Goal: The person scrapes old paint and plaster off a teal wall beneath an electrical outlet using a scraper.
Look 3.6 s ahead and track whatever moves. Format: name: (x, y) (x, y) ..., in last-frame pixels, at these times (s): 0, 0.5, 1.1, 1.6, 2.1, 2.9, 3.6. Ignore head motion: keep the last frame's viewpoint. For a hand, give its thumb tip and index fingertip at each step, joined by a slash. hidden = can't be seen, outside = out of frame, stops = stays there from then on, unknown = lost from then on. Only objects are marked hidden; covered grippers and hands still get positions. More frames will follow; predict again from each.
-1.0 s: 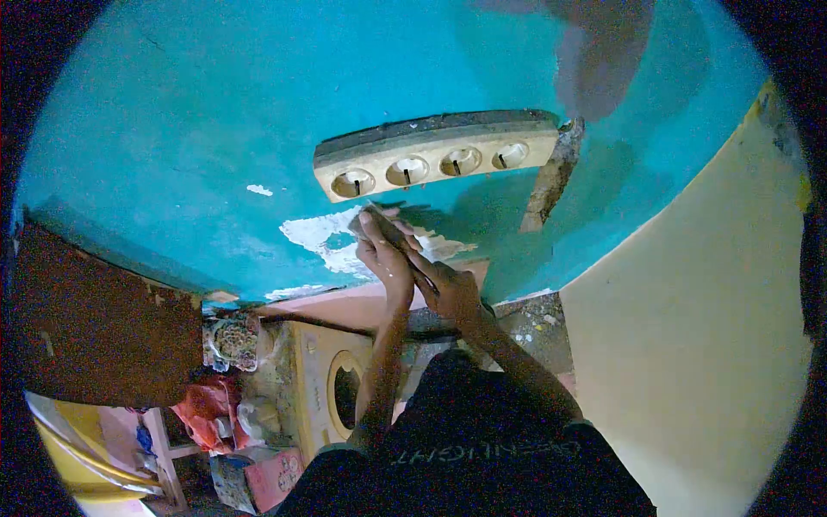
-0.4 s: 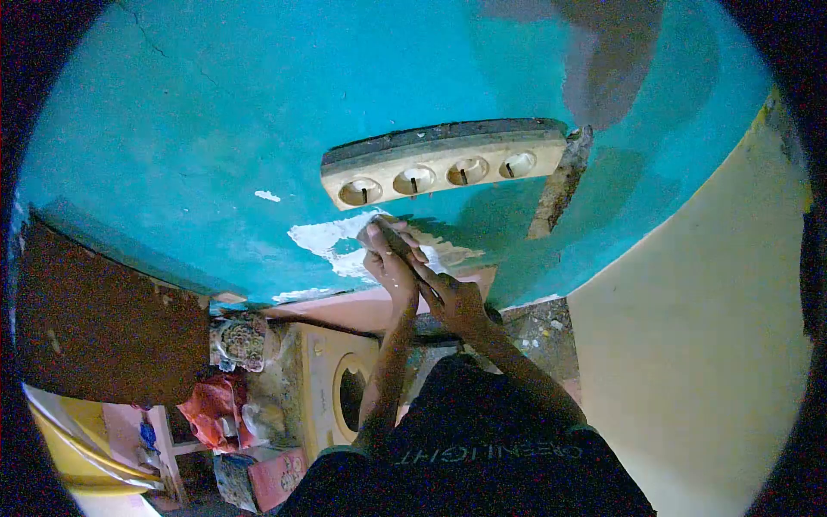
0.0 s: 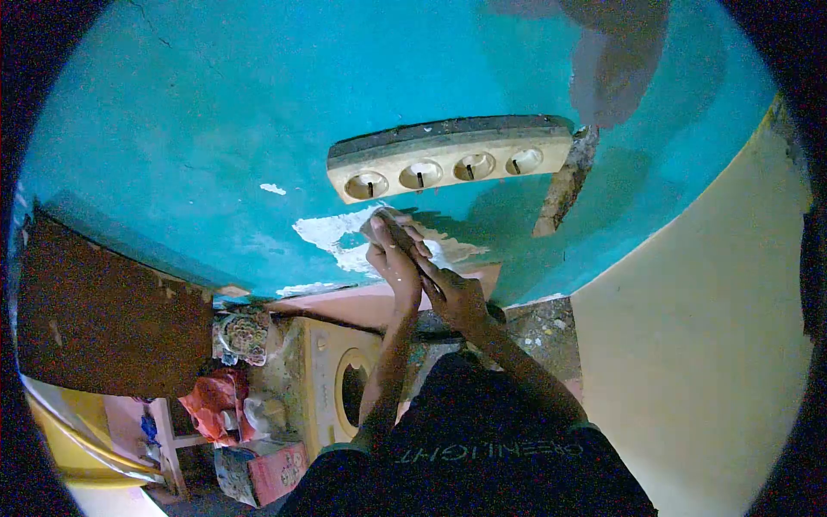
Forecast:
metal paint scraper: (398, 238) (398, 236) (397, 234) (414, 245) (417, 239) (422, 247) (414, 241)
left hand: (373, 223)/(406, 222) (373, 220)/(405, 222) (372, 216)/(405, 219) (395, 225)/(421, 231) (399, 222)/(424, 226) (401, 231)/(430, 236) (393, 224)/(425, 229)
right hand: (425, 283)/(421, 256) (424, 285)/(420, 256) (423, 282)/(417, 253) (436, 293)/(433, 269) (425, 303)/(435, 257) (439, 290)/(437, 267) (436, 285)/(436, 260)

